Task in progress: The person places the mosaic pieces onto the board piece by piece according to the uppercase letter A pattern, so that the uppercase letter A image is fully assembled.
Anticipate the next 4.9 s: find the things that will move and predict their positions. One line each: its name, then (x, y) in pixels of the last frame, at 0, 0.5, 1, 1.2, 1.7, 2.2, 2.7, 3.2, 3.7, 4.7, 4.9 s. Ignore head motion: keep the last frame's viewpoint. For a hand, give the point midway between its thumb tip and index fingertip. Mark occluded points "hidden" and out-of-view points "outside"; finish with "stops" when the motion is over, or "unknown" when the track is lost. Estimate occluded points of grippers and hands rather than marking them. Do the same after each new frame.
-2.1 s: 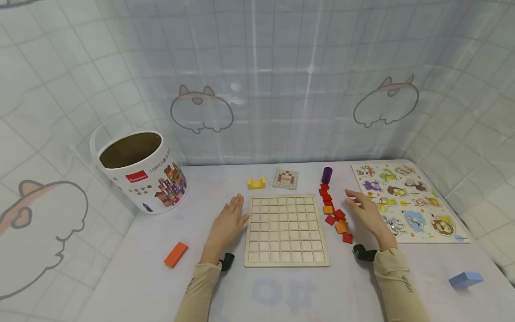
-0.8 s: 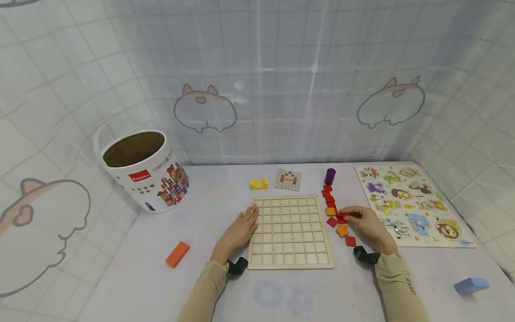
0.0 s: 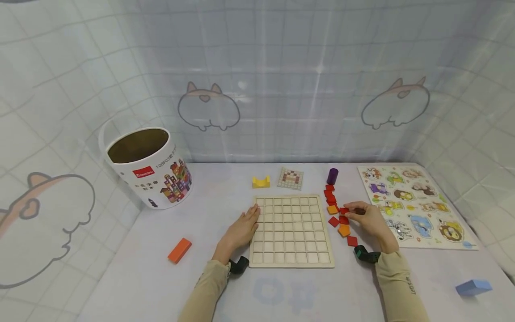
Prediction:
red square mosaic tile: (344, 210) (321, 197) (290, 194) (287, 197) stops
right hand: (339, 212) (316, 200) (284, 196) (281, 198) (281, 201) (286, 195) (323, 195) (327, 198) stops

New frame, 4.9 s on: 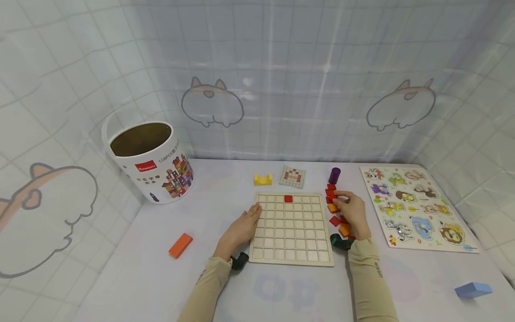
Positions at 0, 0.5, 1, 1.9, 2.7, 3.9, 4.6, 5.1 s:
red square mosaic tile: (333, 197) (317, 193) (290, 201) (280, 208) stops
right hand: (330, 197) (313, 193) (284, 203) (273, 209) (272, 206) (322, 185) (323, 197) (323, 199)

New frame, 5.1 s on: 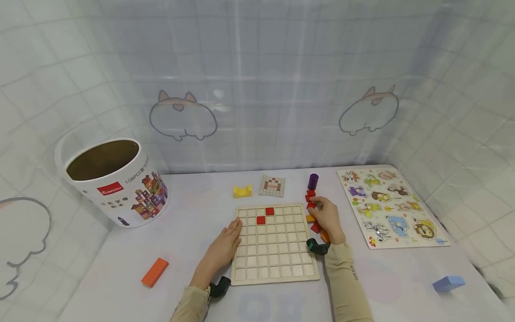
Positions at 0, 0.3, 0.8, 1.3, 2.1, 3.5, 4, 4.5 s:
red square mosaic tile: (311, 205) (311, 204) (303, 202) (287, 207) (280, 216) stops
right hand: (304, 206) (304, 205) (296, 202) (280, 209) (272, 218) (305, 197) (305, 197) (314, 197)

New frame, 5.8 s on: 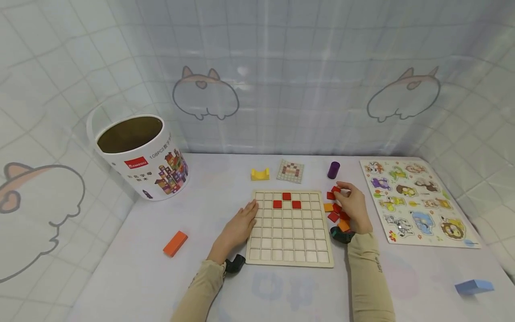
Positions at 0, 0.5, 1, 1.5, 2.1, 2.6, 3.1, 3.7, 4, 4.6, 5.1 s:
red square mosaic tile: (336, 190) (318, 186) (294, 193) (277, 202) (268, 210) stops
right hand: (330, 188) (311, 186) (286, 193) (268, 202) (258, 211) (259, 214) (258, 217) (264, 205) (292, 188) (333, 190) (327, 197)

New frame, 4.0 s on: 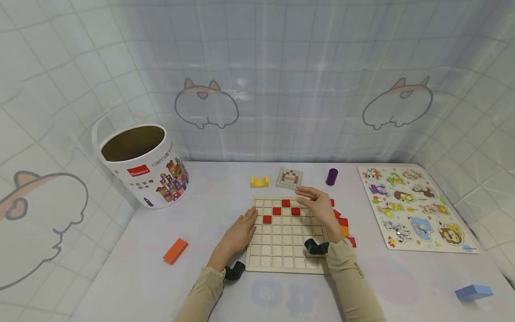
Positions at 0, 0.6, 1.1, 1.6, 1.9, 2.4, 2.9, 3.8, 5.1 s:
red square mosaic tile: (332, 202) (332, 202) (329, 202) (330, 202) (331, 202) (331, 198) (328, 194) (321, 190) (271, 220)
right hand: (291, 194) (332, 195) (325, 202) (325, 203) (326, 202) (326, 198) (323, 195) (316, 192) (262, 222)

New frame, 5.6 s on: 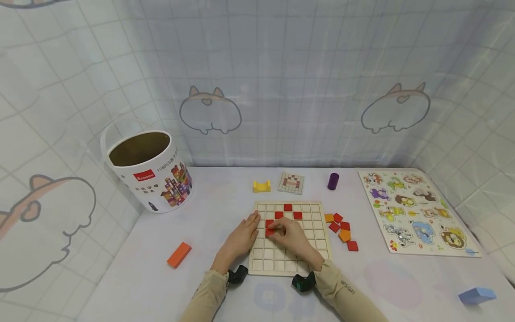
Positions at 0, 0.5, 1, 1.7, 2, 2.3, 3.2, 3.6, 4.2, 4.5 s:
red square mosaic tile: (338, 217) (338, 217) (338, 217) (338, 217) (337, 217) (338, 217) (340, 208) (324, 203) (303, 202) (287, 213)
right hand: (262, 235) (261, 235) (263, 232) (326, 207) (333, 213) (332, 217) (337, 209) (320, 205) (299, 204) (282, 215)

